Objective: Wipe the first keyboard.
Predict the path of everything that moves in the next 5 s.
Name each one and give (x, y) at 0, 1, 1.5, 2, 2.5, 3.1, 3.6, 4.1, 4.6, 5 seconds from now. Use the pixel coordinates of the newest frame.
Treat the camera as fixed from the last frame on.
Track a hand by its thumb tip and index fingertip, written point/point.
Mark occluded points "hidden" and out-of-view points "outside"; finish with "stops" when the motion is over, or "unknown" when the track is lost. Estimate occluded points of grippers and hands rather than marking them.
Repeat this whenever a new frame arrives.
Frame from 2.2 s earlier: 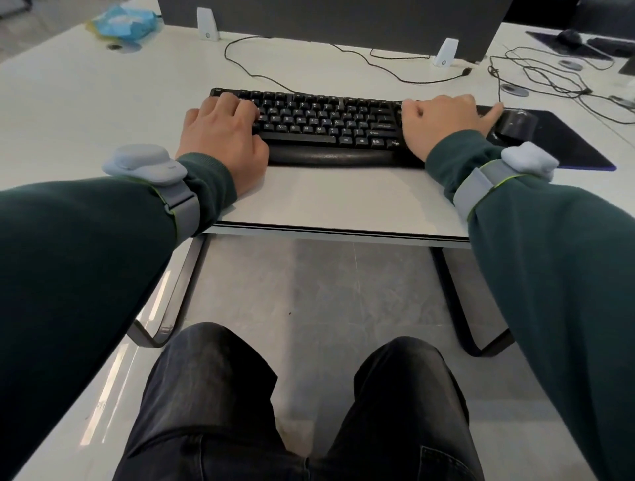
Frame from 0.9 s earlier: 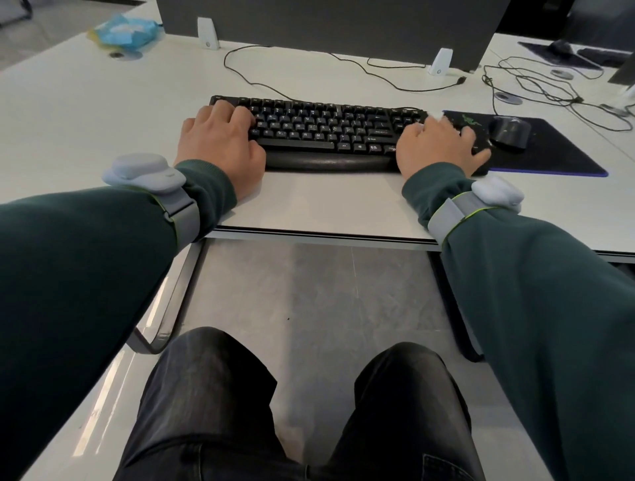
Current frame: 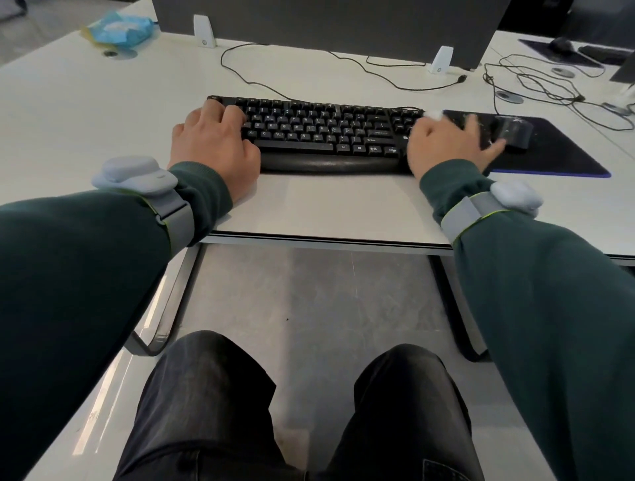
small white wipe: (433, 115) (377, 123) (291, 115) (246, 108) (236, 106) (238, 118) (232, 120) (233, 131) (259, 136) (256, 153)
black wired keyboard: (340, 135) (342, 136) (346, 135) (342, 137) (343, 134) (344, 129) (343, 130) (346, 136) (355, 149) (359, 154)
left hand: (242, 139)/(235, 125) (235, 138)/(225, 124) (217, 140)/(213, 114) (172, 125)/(169, 102) (180, 129)/(187, 110) (190, 132)/(201, 114) (189, 130)/(205, 118) (188, 129)/(205, 118) (182, 147)/(213, 141) (208, 153)/(225, 149)
right hand: (431, 124)/(429, 130) (373, 139)/(370, 133) (280, 132)/(286, 123) (241, 129)/(241, 117) (243, 127)/(230, 114) (239, 114)/(242, 104) (238, 111)/(243, 118) (235, 120)/(227, 123) (265, 123)/(254, 131) (258, 142)/(251, 143)

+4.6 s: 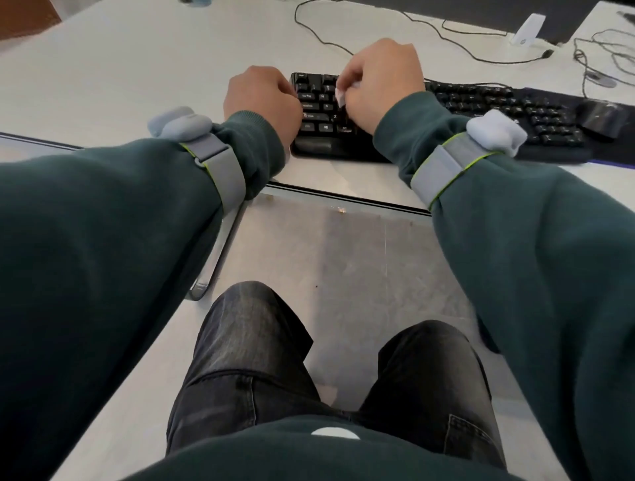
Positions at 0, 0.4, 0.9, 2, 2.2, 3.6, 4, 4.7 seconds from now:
small white wipe: (340, 96) (336, 113) (350, 124) (326, 112) (325, 102) (332, 120) (393, 115) (365, 143)
black wired keyboard: (439, 117) (445, 122) (452, 123) (441, 118) (442, 117) (452, 118) (455, 118) (460, 119)
left hand: (269, 100)/(295, 97) (296, 108)/(307, 106) (353, 161)/(322, 65) (346, 158)/(304, 52) (344, 155)/(298, 46) (341, 160)/(303, 44) (342, 157)/(323, 72) (370, 159)/(350, 64)
right hand: (349, 83)/(335, 90) (341, 102)/(332, 102) (358, 119)/(343, 119) (319, 114)/(306, 117) (314, 105)/(303, 108) (330, 125)/(309, 136) (402, 110)/(387, 111) (372, 136)/(361, 137)

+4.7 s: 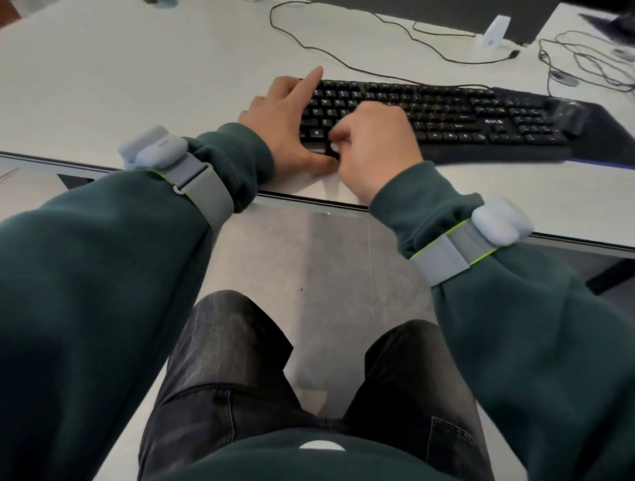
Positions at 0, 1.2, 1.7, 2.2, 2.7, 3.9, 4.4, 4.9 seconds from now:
small white wipe: (335, 147) (394, 120) (373, 115) (351, 110) (329, 105) hidden (296, 82) (358, 82)
left hand: (339, 163)/(317, 67) (360, 157)/(336, 66) (364, 157)/(333, 71) (357, 159)/(330, 68) (353, 158)/(317, 64) (326, 128)/(256, 34) (332, 135)/(277, 53) (347, 138)/(326, 80)
right hand: (342, 139)/(331, 140) (406, 115)/(391, 109) (368, 111)/(351, 103) (490, 120)/(484, 120) (340, 102)/(335, 101) (296, 69)/(288, 78) (302, 70)/(292, 76) (362, 79)/(363, 83)

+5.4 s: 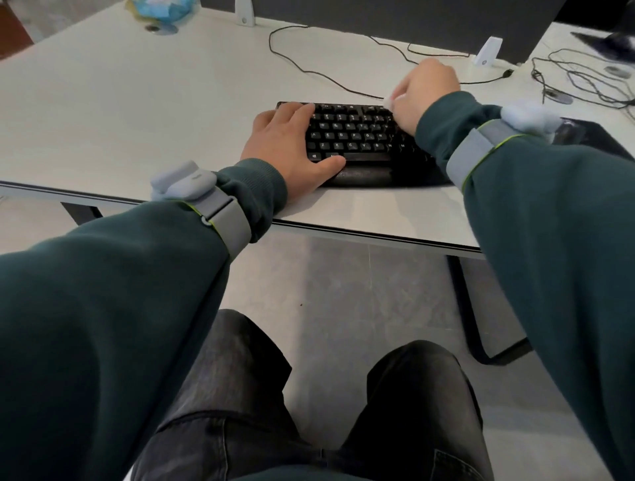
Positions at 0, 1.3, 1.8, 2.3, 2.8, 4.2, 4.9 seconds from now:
small white wipe: (390, 102) (458, 116) (439, 115) (421, 113) hidden hidden (500, 149)
left hand: (340, 156)/(311, 104) (335, 157)/(308, 100) (337, 158)/(310, 98) (336, 157)/(308, 97) (334, 158)/(307, 102) (305, 137)/(297, 86) (279, 130)/(276, 93)
right hand: (401, 100)/(397, 100) (471, 106)/(479, 115) (477, 112)/(487, 113) (429, 115)/(435, 114) (368, 142)/(367, 134) (452, 125)/(447, 132) (508, 154)/(538, 144)

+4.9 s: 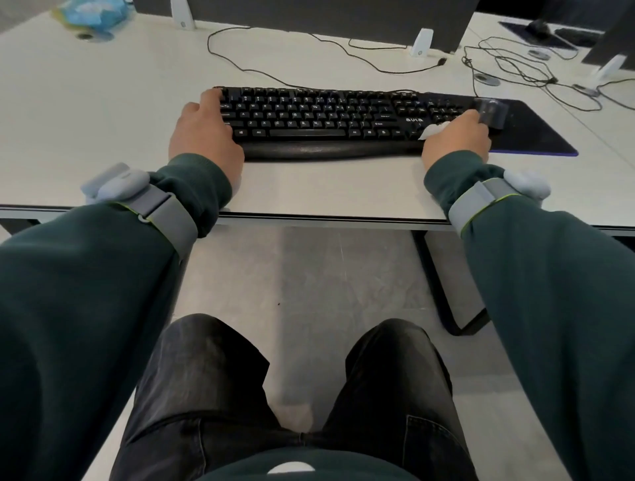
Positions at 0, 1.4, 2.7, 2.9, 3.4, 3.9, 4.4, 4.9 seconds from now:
small white wipe: (433, 130) hidden (435, 115) (417, 118) (435, 132) (422, 153) (453, 138) (443, 146)
black wired keyboard: (349, 123) (320, 143) (309, 143) stops
left hand: (219, 127)/(212, 91) (390, 163)/(395, 129) (390, 165)/(383, 163) (391, 165)/(382, 162) (394, 166)/(386, 163) (388, 167)/(385, 162) (403, 171)/(379, 164) (379, 155)/(369, 156)
right hand: (439, 133)/(464, 123) (401, 138)/(389, 141) (442, 113)/(434, 114) (426, 109)/(427, 117) (445, 132)/(439, 133) (440, 158)/(424, 159) (472, 139)/(454, 134) (451, 142)/(441, 141)

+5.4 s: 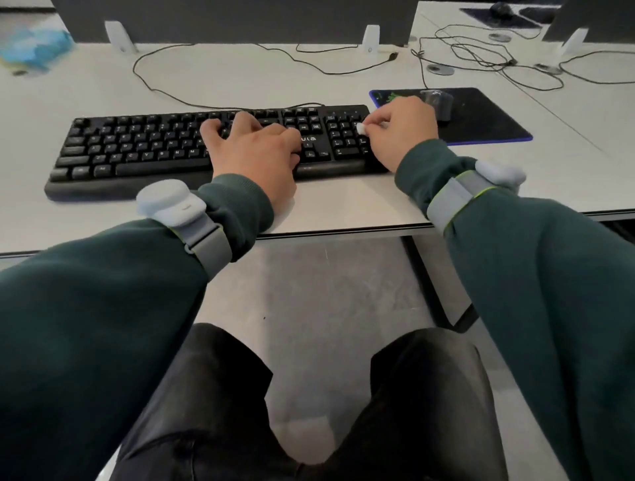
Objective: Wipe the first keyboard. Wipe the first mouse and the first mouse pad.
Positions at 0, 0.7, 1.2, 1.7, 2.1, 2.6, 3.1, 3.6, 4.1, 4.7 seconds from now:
small white wipe: (362, 128) (445, 131) (435, 117) (404, 120) (400, 119) (395, 115) (386, 97) (376, 87) (376, 99) (438, 79)
left hand: (283, 155)/(287, 156) (408, 136)/(406, 144) (415, 145)/(410, 146) (420, 149)/(414, 146) (410, 154)/(409, 146) (410, 151)/(407, 146) (409, 150)/(403, 147) (399, 135)/(388, 141) (391, 121)/(390, 134) (462, 100)/(405, 88)
right hand: (372, 122)/(365, 124) (454, 126)/(451, 133) (446, 111)/(438, 115) (414, 120)/(407, 121) (410, 115)/(421, 116) (408, 122)/(409, 123) (393, 118)/(384, 111) (381, 106)/(379, 100) (390, 87)/(384, 99) (450, 71)/(436, 79)

